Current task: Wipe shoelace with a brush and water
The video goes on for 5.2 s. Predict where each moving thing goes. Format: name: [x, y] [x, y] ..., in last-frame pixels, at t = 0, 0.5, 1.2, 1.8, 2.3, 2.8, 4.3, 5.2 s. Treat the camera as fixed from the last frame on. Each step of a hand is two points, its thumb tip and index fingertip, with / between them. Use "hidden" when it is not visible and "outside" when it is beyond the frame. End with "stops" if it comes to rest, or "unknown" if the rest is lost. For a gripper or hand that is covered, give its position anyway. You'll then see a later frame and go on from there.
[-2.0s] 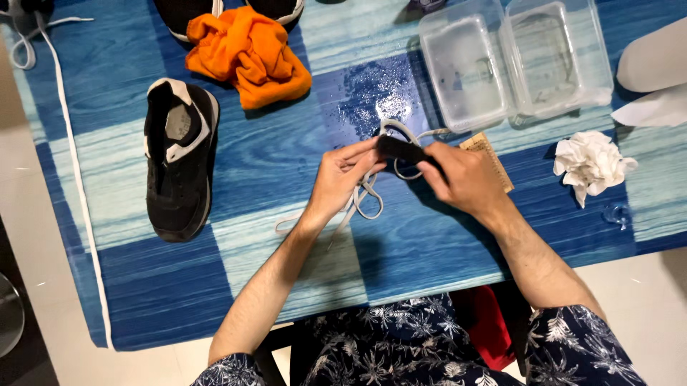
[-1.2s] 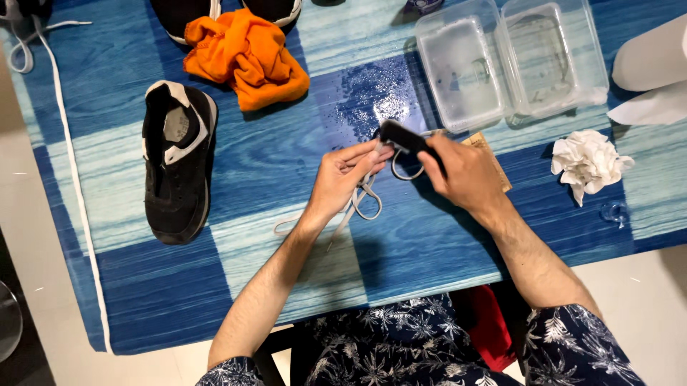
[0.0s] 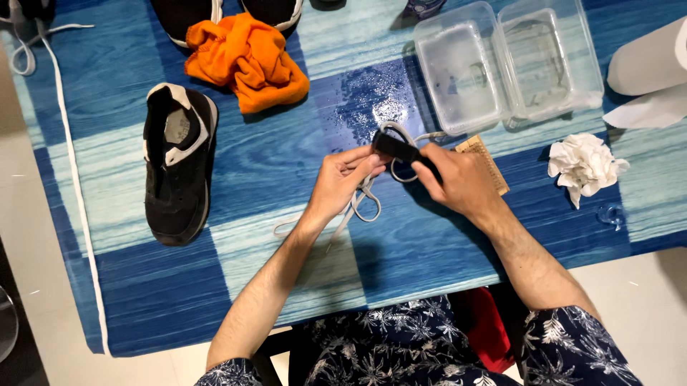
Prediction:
black handled brush: [405, 151] [421, 139] [407, 144] [409, 144] [409, 143] [407, 149] [423, 140] [406, 147]
left hand: [380, 158]/[383, 142] [375, 156]/[381, 140] [376, 154]/[379, 139] [374, 154]/[379, 134] [374, 153]/[380, 137] [373, 154]/[378, 138] [367, 152]/[377, 145] [374, 156]/[382, 142]
right hand: [414, 166]/[422, 158] [433, 154]/[437, 149] [418, 159]/[425, 152] [423, 160]/[429, 152] [422, 159]/[429, 150] [418, 162]/[424, 154] [437, 155]/[442, 152] [417, 163]/[424, 153]

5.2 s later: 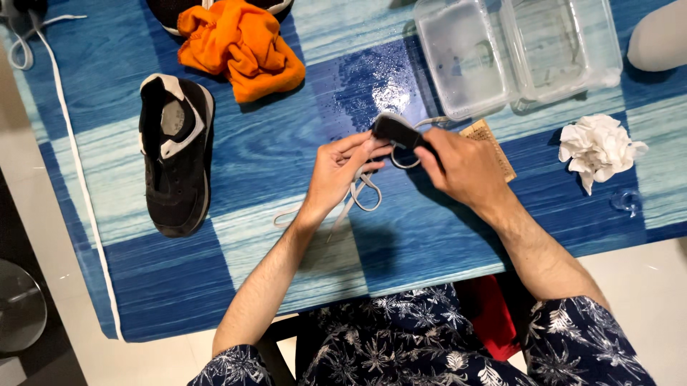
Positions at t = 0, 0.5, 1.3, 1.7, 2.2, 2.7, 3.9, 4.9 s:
black handled brush: [406, 135] [460, 115] [593, 63] [589, 60] [596, 57] [591, 55] [608, 48] [520, 59]
white shoelace: [357, 178] [365, 173] [401, 154] [403, 152] [400, 152] [401, 152] [403, 152] [373, 160]
left hand: [372, 145]/[381, 130] [376, 142]/[387, 130] [418, 134]/[427, 126] [420, 133]/[429, 123] [415, 132]/[426, 122] [417, 132]/[428, 122] [421, 134]/[431, 127] [379, 127]/[388, 116]
right hand: [418, 151]/[425, 140] [483, 123]/[468, 124] [593, 75]/[606, 66] [587, 69]/[602, 65] [591, 66]/[607, 64] [589, 63]/[602, 63] [612, 58]/[618, 57] [530, 75]/[534, 73]

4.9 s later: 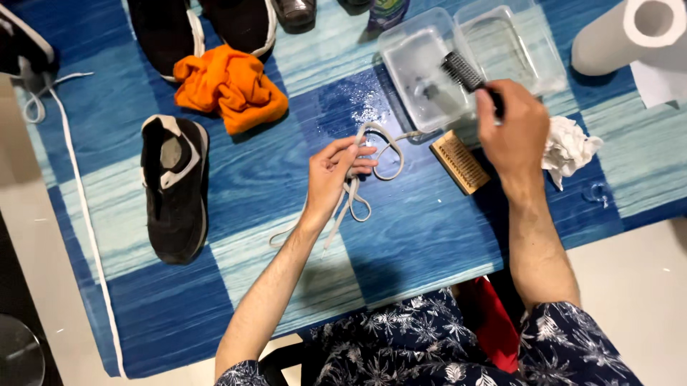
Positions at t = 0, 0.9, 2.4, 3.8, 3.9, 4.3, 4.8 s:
black handled brush: [470, 78] [386, 147] [393, 136] [390, 145] [387, 143] [388, 150] [394, 137]
white shoelace: [353, 177] [346, 189] stops
right hand: [481, 91]/[485, 89] [399, 156]/[398, 146] [405, 149]/[409, 140] [401, 157]/[407, 146] [398, 155]/[404, 143] [399, 161]/[404, 151] [403, 150]/[409, 139]

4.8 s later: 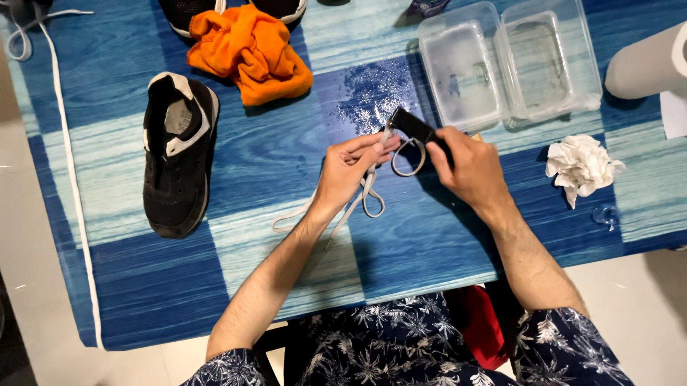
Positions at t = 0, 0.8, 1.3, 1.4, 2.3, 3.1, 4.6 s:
black handled brush: [421, 131] [429, 130] [421, 138] [411, 145] [412, 148] [420, 134] [414, 148]
left hand: [384, 145]/[390, 131] [386, 152]/[391, 145] [380, 147]/[386, 133] stops
right hand: [429, 146]/[436, 136] [440, 145]/[444, 143] [432, 152]/[437, 143] [423, 158]/[428, 150] [426, 159]/[430, 151] [430, 147]/[436, 139] [426, 159]/[430, 149]

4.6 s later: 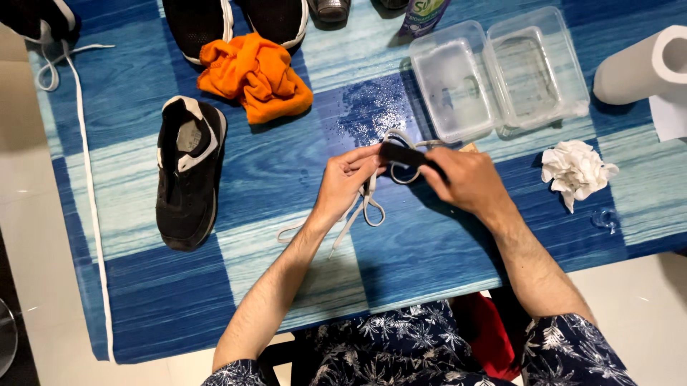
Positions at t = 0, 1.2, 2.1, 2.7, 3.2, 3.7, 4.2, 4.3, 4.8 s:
black handled brush: [411, 158] [411, 153] [409, 157] [415, 145] [416, 147] [425, 142] [425, 152] [435, 141] [568, 85]
white shoelace: [369, 188] [369, 188] [369, 188] [370, 187] [368, 186] [366, 186] [369, 189] [370, 189] [392, 176]
left hand: [380, 159]/[382, 143] [382, 159]/[383, 144] [383, 160]/[384, 145] [383, 158]/[387, 147] [379, 158]/[382, 146] [373, 158]/[377, 162] [383, 160]/[391, 156] [383, 158]/[391, 155] [410, 147]/[415, 146]
right hand: [423, 167]/[427, 158] [422, 164]/[428, 153] [423, 166]/[427, 159] [425, 159]/[430, 148] [426, 161]/[431, 154] [436, 157]/[443, 150] [443, 162]/[446, 161] [453, 152]/[452, 150] [569, 97]/[579, 91]

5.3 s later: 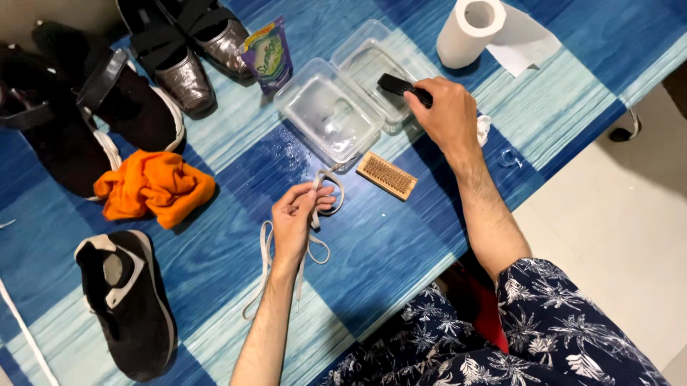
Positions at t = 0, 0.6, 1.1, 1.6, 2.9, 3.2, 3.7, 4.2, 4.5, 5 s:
black handled brush: [405, 89] [404, 86] [402, 89] [389, 82] [355, 108] [325, 176] [317, 179] stops
white shoelace: [315, 212] [314, 211] [312, 212] [310, 212] [291, 226] [290, 229] stops
left hand: [314, 190]/[318, 182] [314, 188]/[320, 180] [313, 188]/[319, 180] [309, 187]/[315, 179] [284, 203]/[287, 188] stops
right hand: [407, 94]/[415, 90] [405, 92]/[413, 88] [405, 93]/[414, 89] [397, 88]/[401, 86] [371, 118]/[371, 115] [341, 177]/[335, 174] [330, 186]/[329, 174] [326, 186]/[326, 174] [332, 185]/[333, 173] [325, 185]/[327, 173]

